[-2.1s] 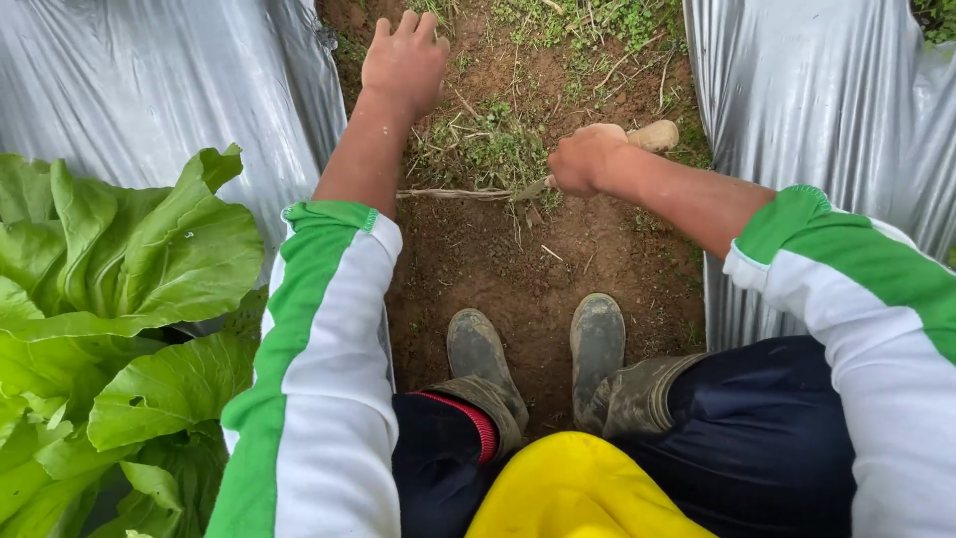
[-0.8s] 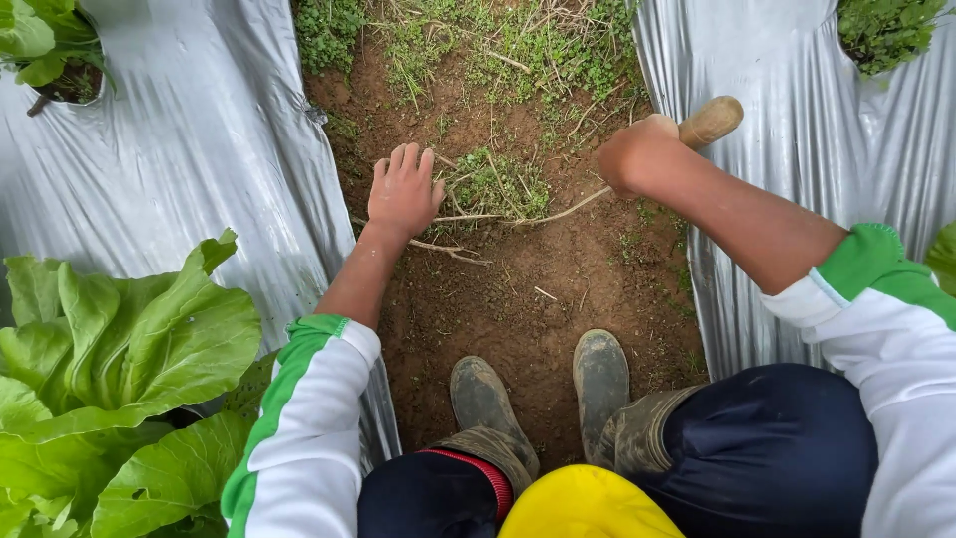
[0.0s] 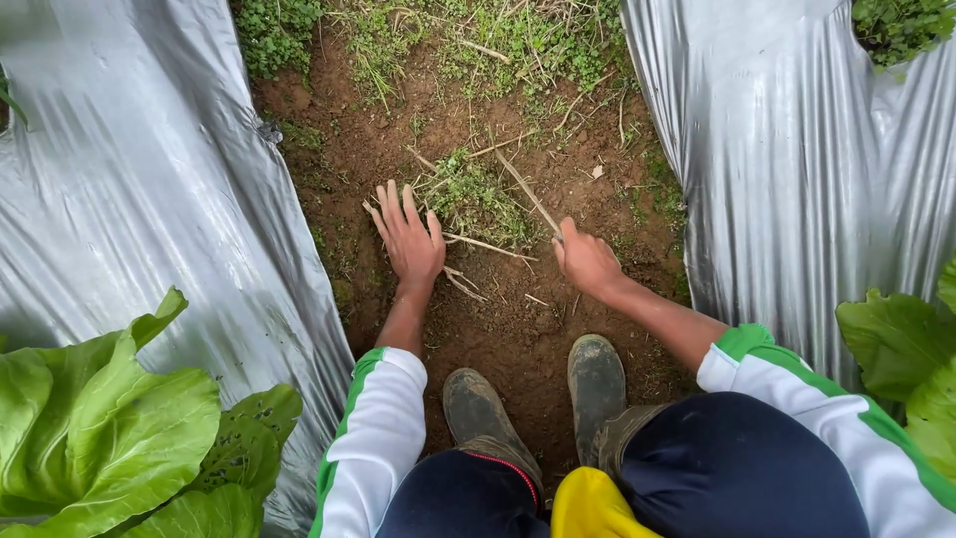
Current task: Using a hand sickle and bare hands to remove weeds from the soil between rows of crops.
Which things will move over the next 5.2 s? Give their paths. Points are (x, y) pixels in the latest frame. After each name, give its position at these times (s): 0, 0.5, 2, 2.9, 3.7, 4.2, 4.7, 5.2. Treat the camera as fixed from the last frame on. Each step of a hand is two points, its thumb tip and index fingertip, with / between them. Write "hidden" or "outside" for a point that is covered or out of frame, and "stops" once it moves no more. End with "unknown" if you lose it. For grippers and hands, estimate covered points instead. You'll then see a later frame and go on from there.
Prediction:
curved hand sickle with wooden handle: (544, 214) (538, 211) outside outside stops
left hand: (429, 210)/(406, 183) (419, 181)/(407, 154) outside (843, 7)/(840, 8) (879, 48)/(868, 21) (872, 55)/(899, 3) (857, 56)/(874, 44) outside
right hand: (551, 245)/(562, 240) (546, 233)/(546, 215) outside outside outside stops

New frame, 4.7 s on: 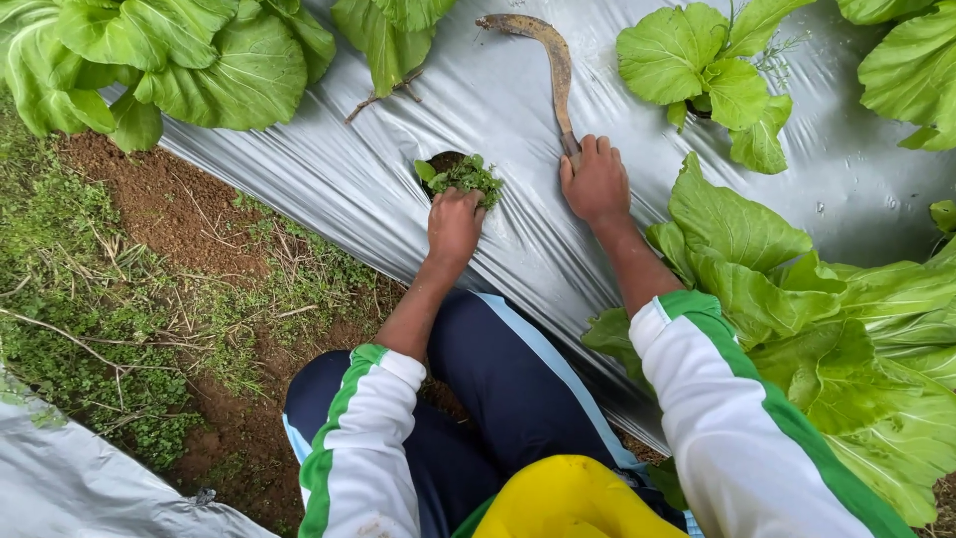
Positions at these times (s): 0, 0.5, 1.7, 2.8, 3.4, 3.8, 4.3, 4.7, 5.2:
small feathery green weed sprig: hidden hidden (433, 160) (436, 175) (382, 172) hidden hidden hidden hidden
left hand: (482, 211)/(483, 202) (464, 202)/(465, 191) (436, 204)/(428, 193) (432, 201)/(424, 193) (388, 206)/(369, 189) (439, 225)/(437, 221) (461, 220)/(456, 217) stops

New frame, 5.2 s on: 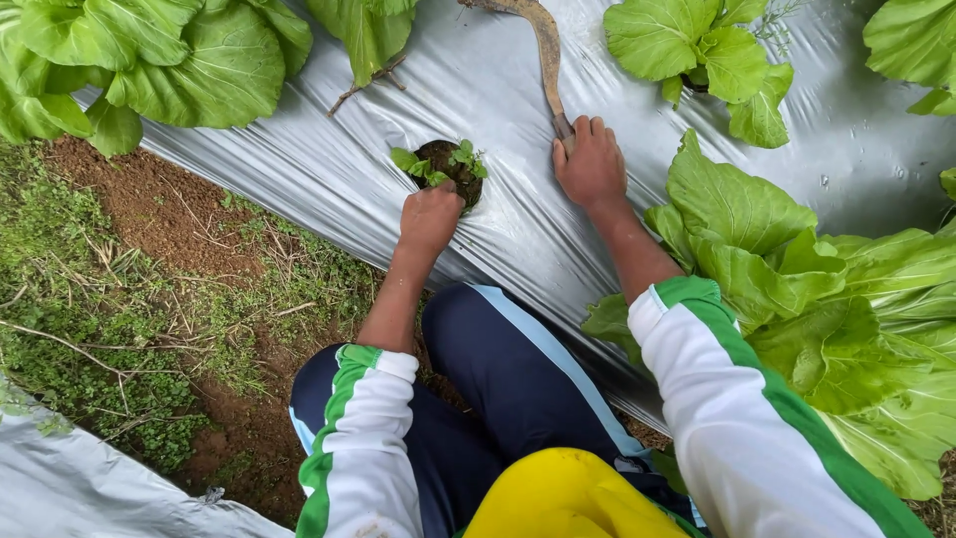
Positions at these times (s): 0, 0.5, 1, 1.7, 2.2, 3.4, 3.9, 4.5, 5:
left hand: (457, 207)/(450, 213) (447, 192)/(447, 193) (424, 211)/(419, 212) (446, 191)/(440, 195) (395, 234)/(395, 221) (466, 162)/(465, 155) (455, 159)/(454, 156) (393, 236)/(393, 230) (423, 207)/(427, 198)

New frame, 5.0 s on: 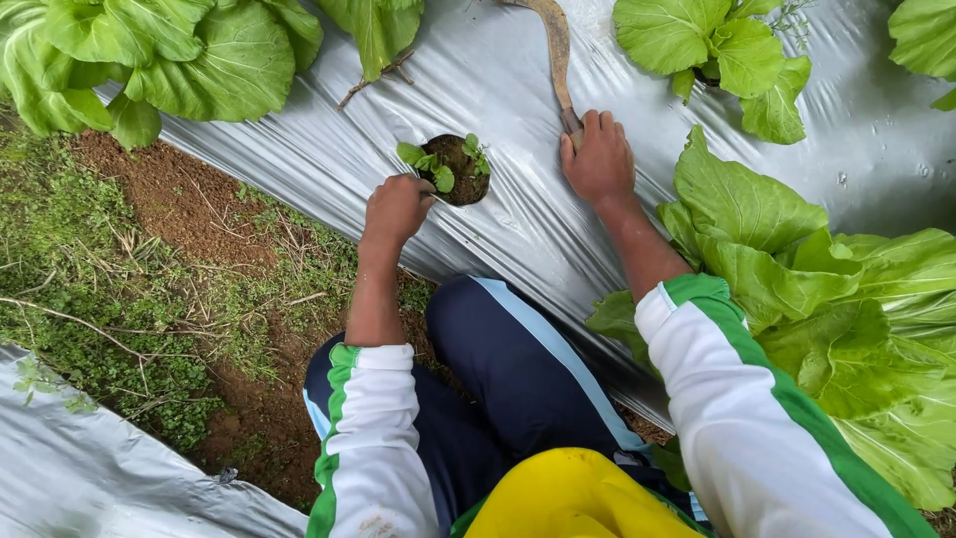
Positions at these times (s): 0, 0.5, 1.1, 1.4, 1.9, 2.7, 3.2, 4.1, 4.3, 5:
curved hand sickle with wooden handle: (560, 82) (538, 97) (350, 366) (382, 337) (431, 306) (455, 328) (457, 332) (437, 315) (442, 319) (417, 315)
left hand: (429, 204)/(434, 195) (280, 294)/(272, 276) (220, 343)/(216, 342) (318, 293)/(310, 293) (381, 296)/(376, 297) (391, 306)/(389, 311) (415, 291)/(415, 285) (369, 288)/(359, 284) (372, 285)/(363, 275) (352, 294)/(352, 280)
right hand: (565, 140)/(584, 132) (535, 145)/(552, 133) (361, 391)/(372, 362) (394, 359)/(408, 355) (435, 328)/(449, 313) (463, 350)/(479, 336) (465, 355)/(481, 340) (453, 337)/(464, 322) (458, 345)/(469, 332) (427, 339)/(441, 322)

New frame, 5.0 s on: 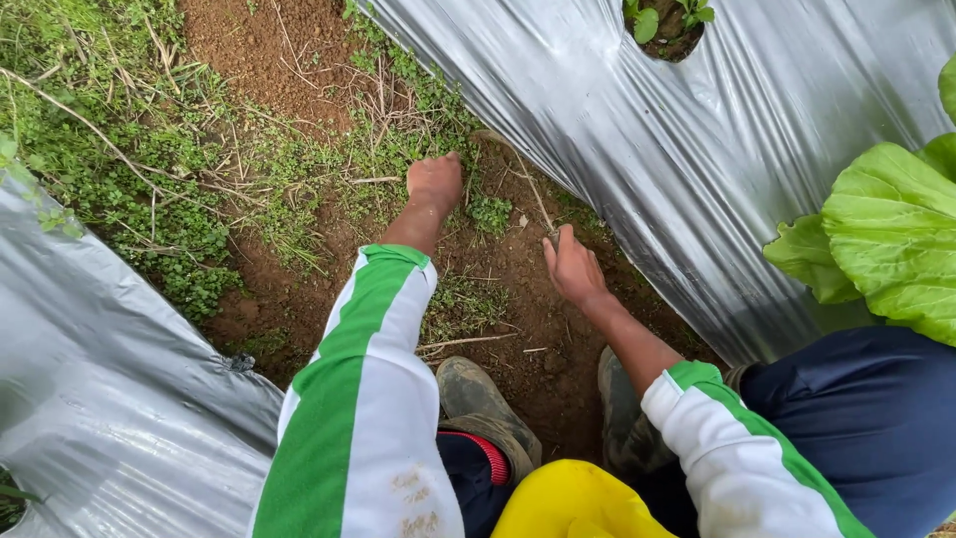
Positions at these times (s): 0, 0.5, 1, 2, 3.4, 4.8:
curved hand sickle with wooden handle: (542, 209) (552, 73) (552, 105) (525, 146) (559, 178) (524, 140)
left hand: (448, 181)/(447, 169) (447, 146)/(477, 108) (450, 136)/(454, 96) (437, 129)/(434, 131) (432, 146)/(432, 146) (435, 176)/(441, 171)
right hand: (546, 243)/(558, 231) (566, 120)/(590, 114) (566, 146)/(582, 112) (529, 175)/(541, 147) (561, 198)/(574, 165) (529, 179)/(543, 157)

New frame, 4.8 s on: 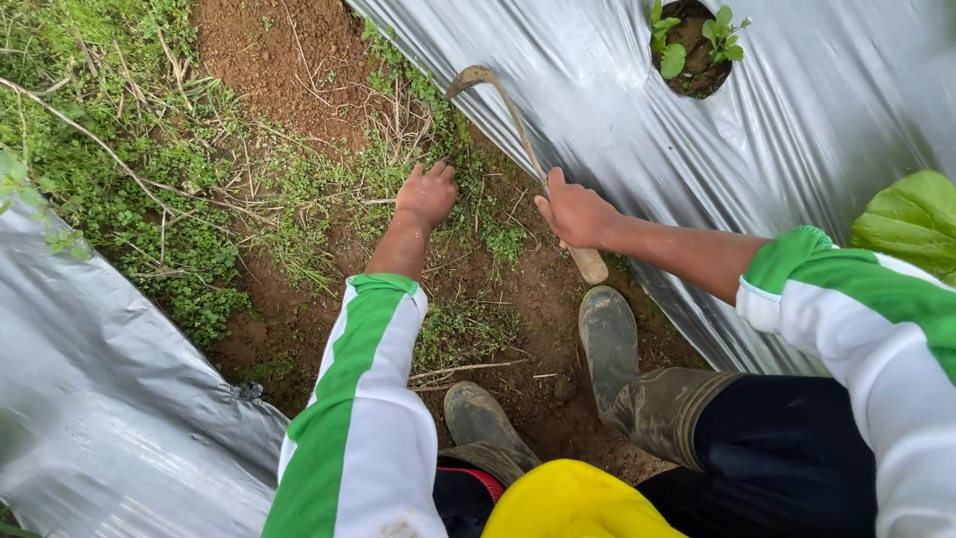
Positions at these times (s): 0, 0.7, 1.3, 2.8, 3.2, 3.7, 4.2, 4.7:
curved hand sickle with wooden handle: (536, 167) (549, 230) (552, 207) (545, 232) stops
left hand: (444, 197)/(449, 192) (435, 201)/(443, 198) (429, 218)/(424, 219) (442, 169)/(435, 166) (469, 145)/(439, 118) (438, 143)/(430, 138) (433, 153)/(425, 150) (425, 152)/(419, 159)
right hand: (542, 207)/(555, 184) (555, 254)/(564, 233) (555, 240)/(566, 215) (554, 259)/(559, 236) (550, 255)/(554, 235) (553, 251)/(554, 229) stops

